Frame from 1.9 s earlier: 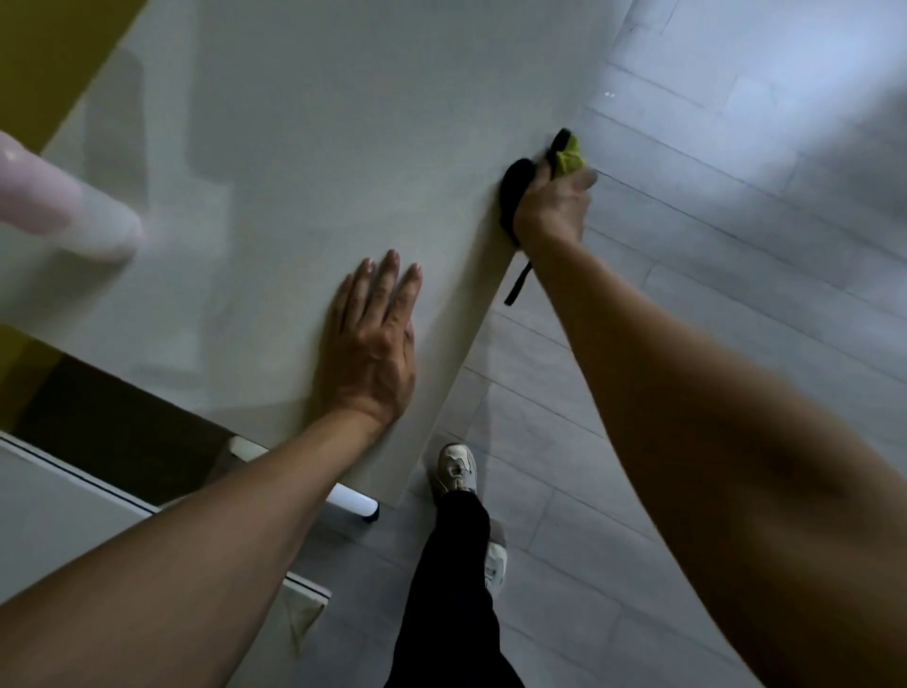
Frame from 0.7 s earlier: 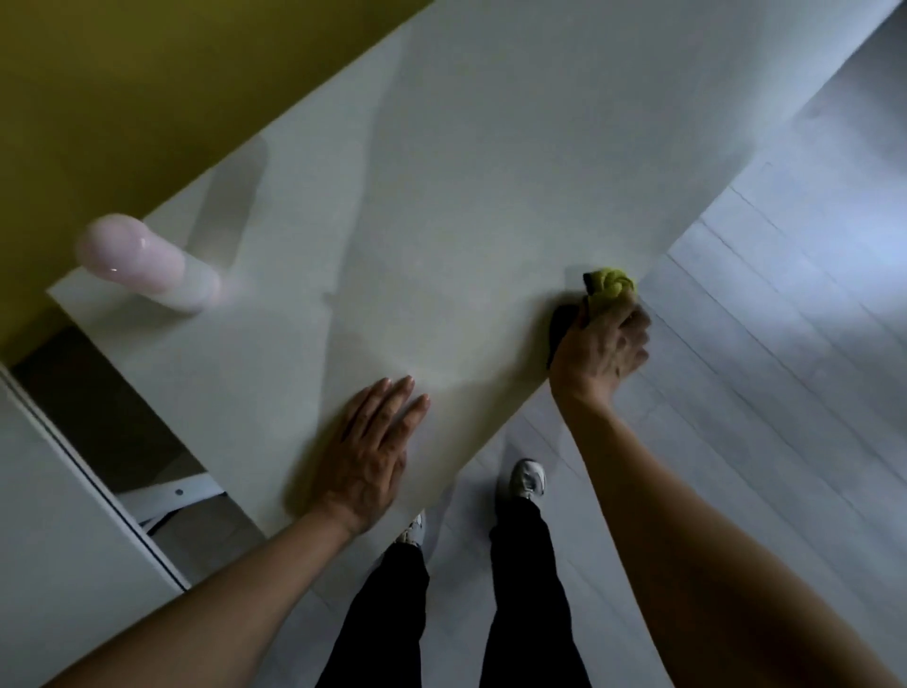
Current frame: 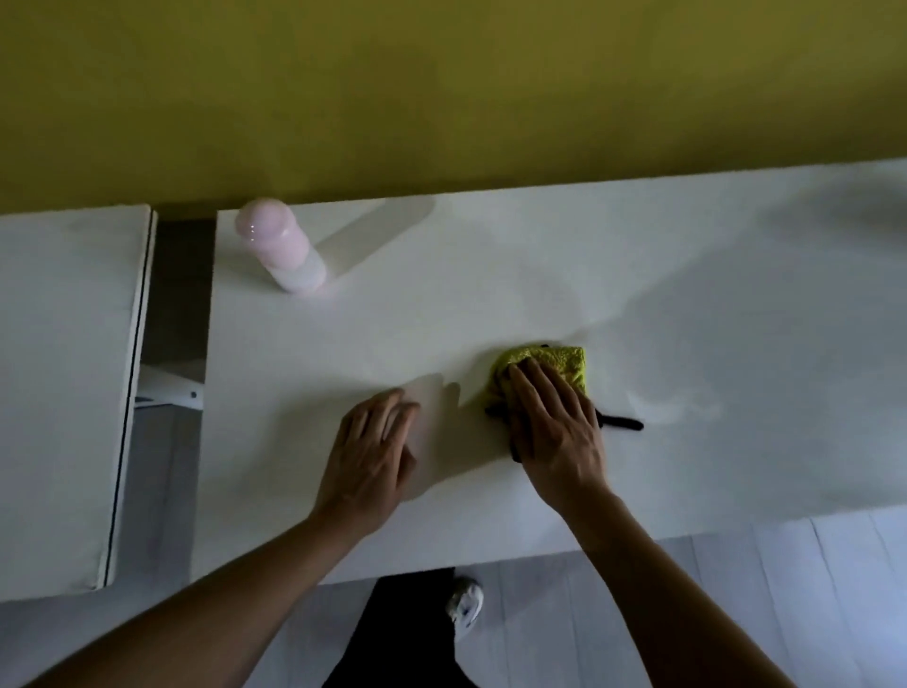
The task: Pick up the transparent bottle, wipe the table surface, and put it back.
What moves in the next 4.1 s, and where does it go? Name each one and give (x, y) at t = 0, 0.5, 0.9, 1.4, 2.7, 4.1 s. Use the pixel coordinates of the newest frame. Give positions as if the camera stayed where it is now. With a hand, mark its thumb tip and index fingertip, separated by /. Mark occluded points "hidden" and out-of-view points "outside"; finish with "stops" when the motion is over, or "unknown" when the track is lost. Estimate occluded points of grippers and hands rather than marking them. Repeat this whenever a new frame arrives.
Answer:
yellow-green and black cloth: (546, 380) (471, 268) (371, 213) (241, 218) (551, 199) (550, 196)
left hand: (401, 447)/(409, 409) (388, 292)/(371, 259) (388, 285)/(367, 251) (386, 282)/(366, 248) (382, 278)/(364, 250) (540, 291)/(513, 255)
right hand: (517, 409)/(521, 368) (467, 260)/(473, 240) (364, 207)/(361, 191) (237, 214)/(234, 200) (545, 181)/(552, 180) (555, 187)/(559, 175)

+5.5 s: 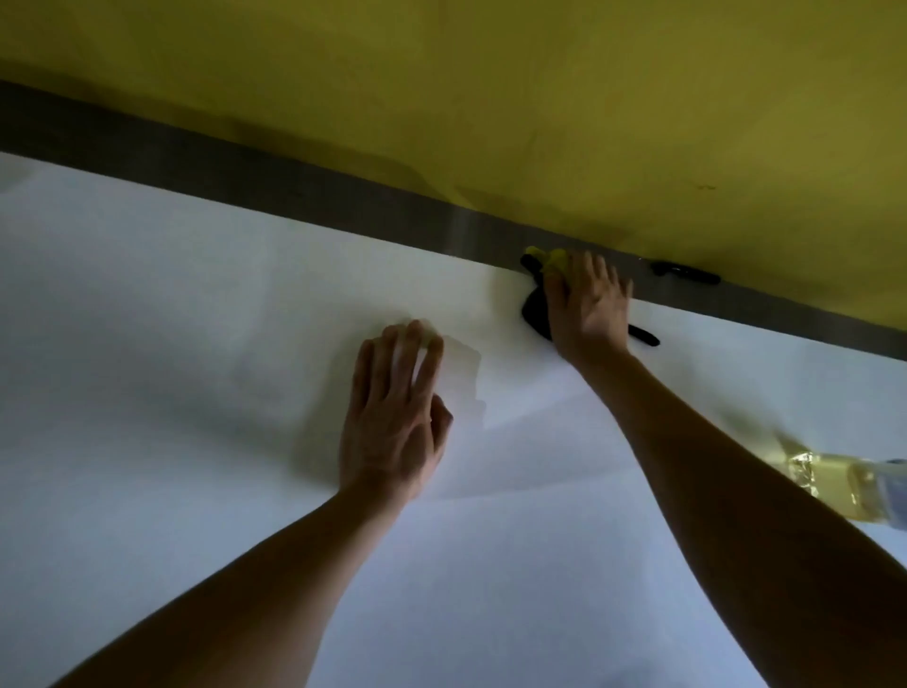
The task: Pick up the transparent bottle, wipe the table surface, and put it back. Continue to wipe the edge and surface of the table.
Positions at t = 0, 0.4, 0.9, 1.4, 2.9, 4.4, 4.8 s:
yellow-green and black cloth: (547, 291) (422, 268) (572, 296) (539, 285) (741, 518) (756, 332) (850, 338)
left hand: (429, 393)/(428, 335) (432, 392)/(430, 331) (437, 390)/(430, 330) (434, 392)/(429, 332) (823, 535)/(783, 449) (751, 552)/(729, 507) (783, 512)/(790, 454)
right hand: (557, 269)/(565, 278) (436, 253)/(446, 239) (597, 276)/(599, 287) (558, 269)/(563, 273) (721, 563)/(744, 515) (802, 332)/(796, 328) (897, 345)/(896, 347)

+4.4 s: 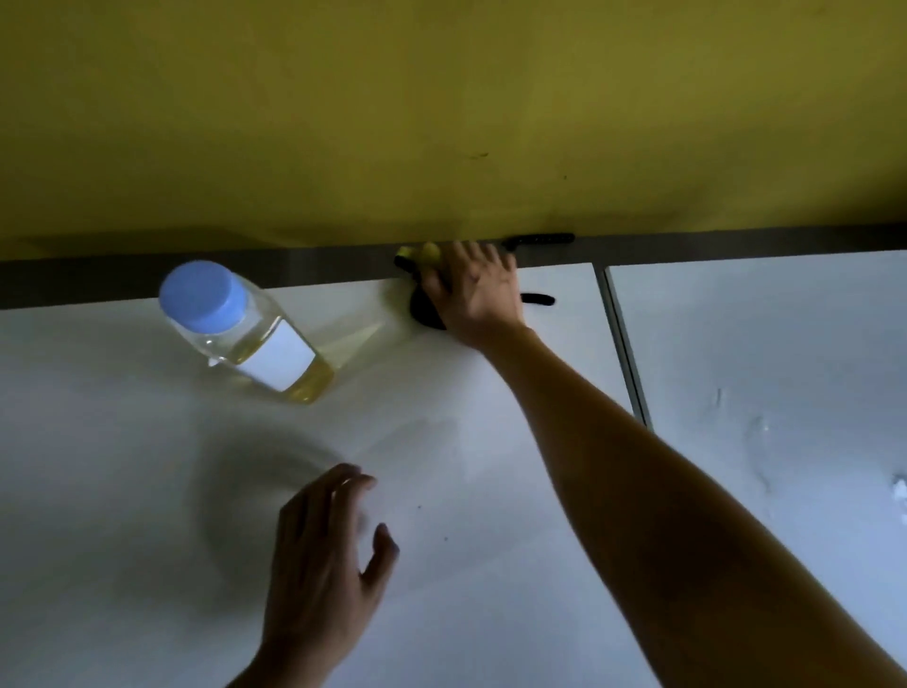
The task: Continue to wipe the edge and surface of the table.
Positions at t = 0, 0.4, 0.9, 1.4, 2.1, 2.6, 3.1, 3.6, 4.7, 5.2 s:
yellow-green and black cloth: (431, 284) (538, 259) (594, 317) (565, 241) (558, 490) (550, 483) (550, 483) (563, 511) (572, 301) (594, 359)
white table: (779, 397) (779, 397) (779, 397) (779, 397) (779, 397) (779, 397) outside (897, 448) stops
left hand: (380, 528)/(367, 483) (449, 468)/(451, 401) (450, 465)/(449, 402) (448, 462)/(449, 397) (456, 470)/(457, 412) (673, 574)/(650, 536) (660, 568)/(675, 519) (564, 450)/(582, 417) (490, 421)/(486, 363) (488, 419)/(490, 361)
right hand: (429, 271)/(448, 268) (548, 252)/(566, 254) (599, 350)/(626, 328) (572, 283)/(592, 246) (565, 531)/(585, 494) outside outside (624, 552)/(639, 518) (565, 242)/(580, 241) (619, 310)/(624, 325)

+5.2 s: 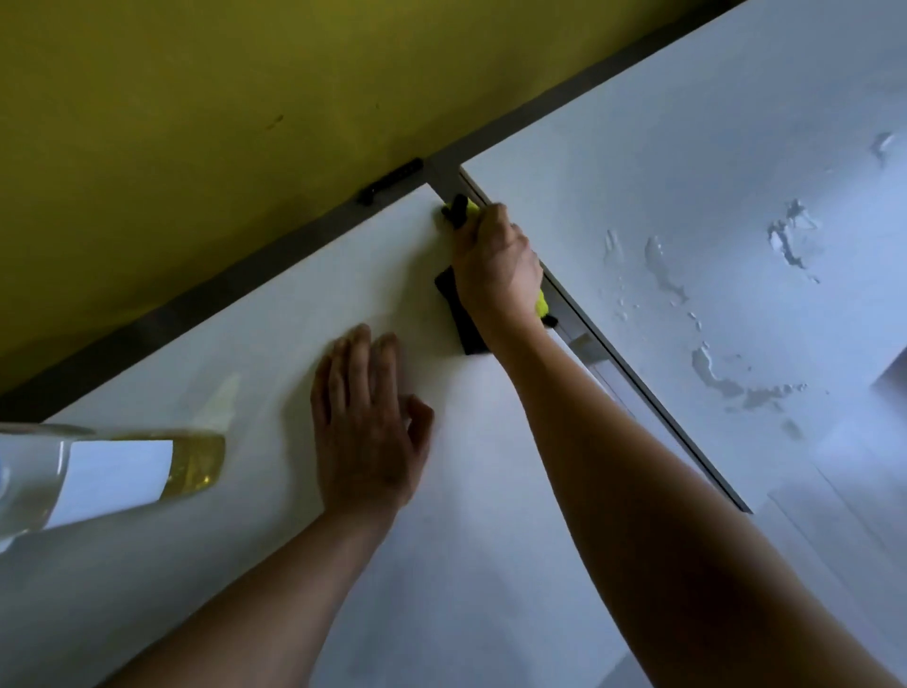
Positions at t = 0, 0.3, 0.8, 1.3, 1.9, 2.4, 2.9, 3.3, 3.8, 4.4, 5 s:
yellow-green and black cloth: (479, 277) (599, 423) (554, 374) (665, 517) (780, 354) (682, 319) (608, 292) (622, 212) (590, 219) (489, 200) (638, 119)
left hand: (404, 392)/(377, 337) (406, 393)/(380, 335) (405, 393)/(382, 338) (412, 400)/(385, 347) (650, 444)/(642, 390) (651, 440)/(635, 391) (643, 442)/(638, 385) (653, 444)/(641, 392) (675, 398)/(648, 363) (671, 353)/(647, 308) (674, 345)/(650, 306)
right hand: (471, 221)/(485, 231) (606, 367)/(611, 379) (562, 327)/(571, 341) (691, 486)/(697, 476) (774, 347)/(782, 302) (684, 328)/(668, 277) (606, 315)/(575, 278) (609, 216)/(594, 175) (579, 224)/(558, 179) (499, 206)/(457, 184) (639, 112)/(625, 76)

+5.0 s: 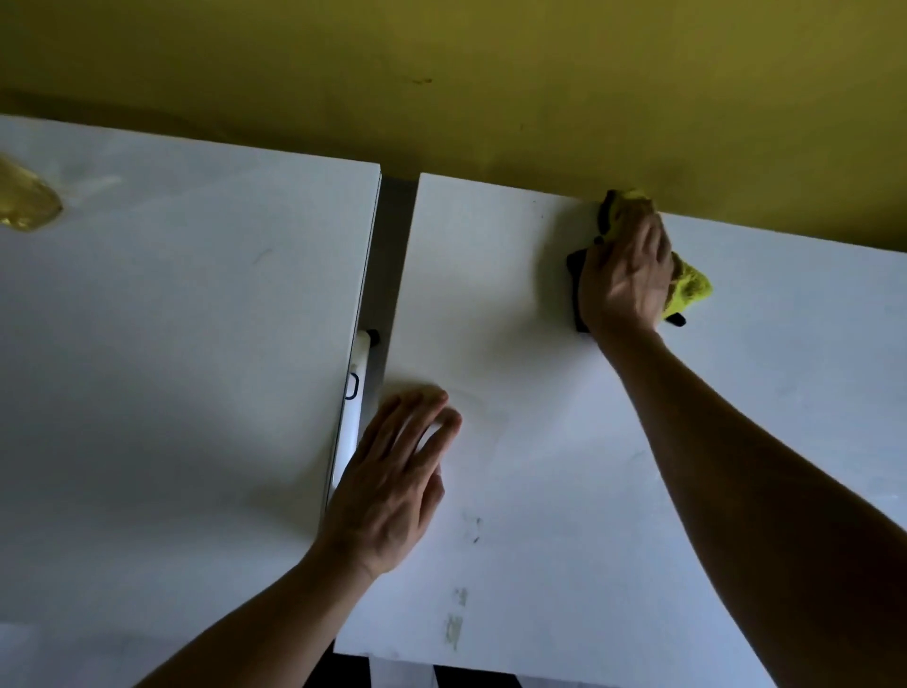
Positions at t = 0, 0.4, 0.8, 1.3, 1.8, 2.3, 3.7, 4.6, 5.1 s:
yellow-green and black cloth: (638, 267) (444, 295) (601, 362) (512, 524) (463, 559) (788, 572) (816, 602) (730, 360) (588, 263)
left hand: (435, 460)/(453, 411) (434, 460)/(452, 411) (405, 455)/(425, 421) (388, 452)/(413, 422) (406, 464)/(424, 434) (497, 500)/(520, 453) (494, 491)/(507, 438) (502, 459)/(512, 416) (506, 385)/(517, 342)
right hand: (604, 246)/(636, 212) (407, 308)/(409, 253) (565, 348)/(596, 302) (470, 513)/(503, 458) (381, 553)/(429, 496) (770, 537)/(822, 514) (790, 564)/(838, 537) (707, 330)/(742, 297) (554, 261)/(560, 214)

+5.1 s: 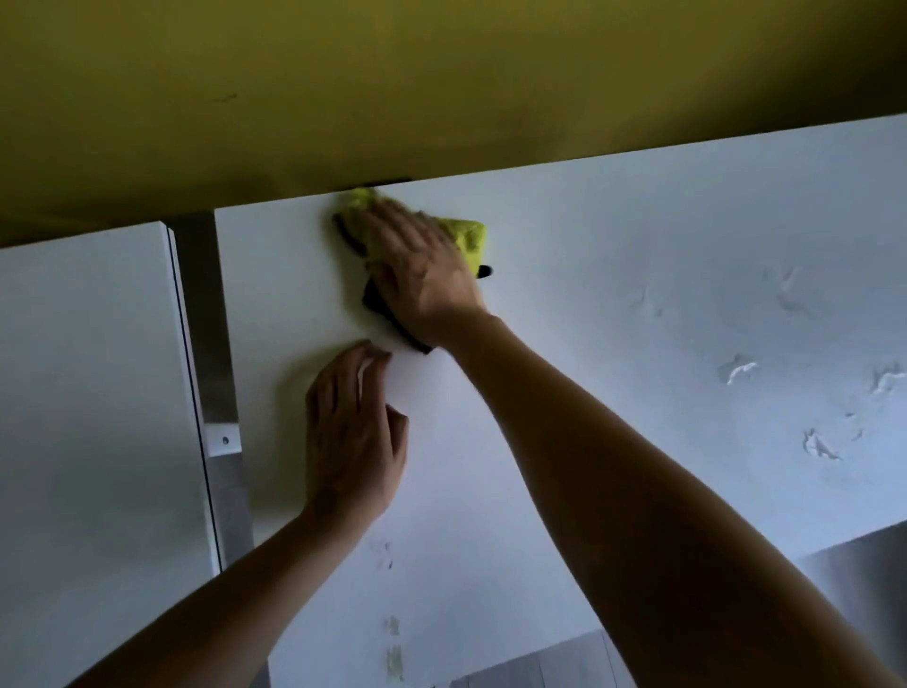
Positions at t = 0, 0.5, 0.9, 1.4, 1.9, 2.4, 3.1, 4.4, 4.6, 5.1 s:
yellow-green and black cloth: (418, 252) (520, 218) (663, 216) (628, 249) (822, 403) (773, 439) (706, 465) (794, 272) (827, 239) (631, 183)
left hand: (375, 406)/(373, 357) (472, 369)/(481, 332) (514, 369)/(520, 325) (513, 366)/(522, 322) (527, 362)/(527, 326) (592, 414)/(586, 365) (620, 418)/(619, 368) (623, 379)/(612, 345) (613, 299)/(607, 259) (593, 276)/(581, 237)
right hand: (382, 263)/(373, 213) (480, 217)/(483, 166) (632, 205)/(648, 164) (587, 242)/(607, 198) (792, 381)/(835, 353) (733, 433)/(757, 384) (646, 481)/(662, 423) (764, 261)/(781, 220) (807, 217)/(833, 186) (603, 190)/(597, 147)

